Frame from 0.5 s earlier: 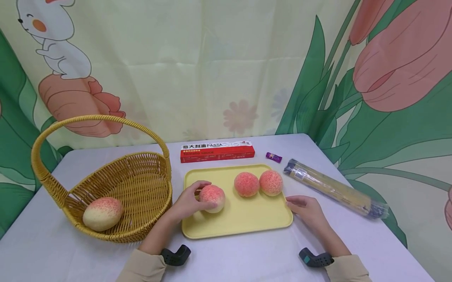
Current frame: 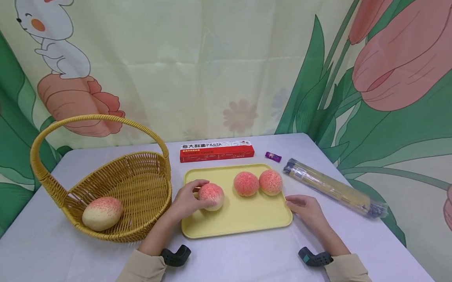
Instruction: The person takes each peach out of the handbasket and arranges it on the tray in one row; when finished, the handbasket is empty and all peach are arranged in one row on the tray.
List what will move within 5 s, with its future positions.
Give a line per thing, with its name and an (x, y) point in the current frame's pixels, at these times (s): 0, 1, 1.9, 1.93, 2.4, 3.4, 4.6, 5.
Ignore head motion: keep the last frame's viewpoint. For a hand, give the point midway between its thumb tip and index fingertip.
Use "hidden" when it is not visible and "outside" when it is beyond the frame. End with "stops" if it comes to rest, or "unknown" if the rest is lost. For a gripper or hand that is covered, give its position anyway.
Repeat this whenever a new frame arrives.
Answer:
pink and cream peach: (211, 197) (219, 190) (224, 190) stops
left hand: (214, 193) (221, 187) (225, 184) (225, 184) (202, 178) (139, 186) (113, 209) (115, 209)

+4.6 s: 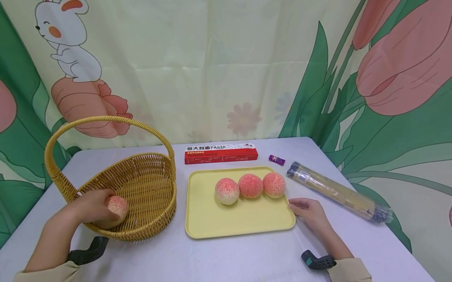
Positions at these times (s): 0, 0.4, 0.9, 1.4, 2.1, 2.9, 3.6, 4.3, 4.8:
pink and cream peach: (111, 211) (112, 211) (119, 205) (137, 192) (169, 192) (200, 203) (205, 212) (202, 206) hidden
left hand: (119, 207) (121, 208) (128, 203) (145, 189) (175, 192) (206, 202) (210, 212) (206, 206) unknown

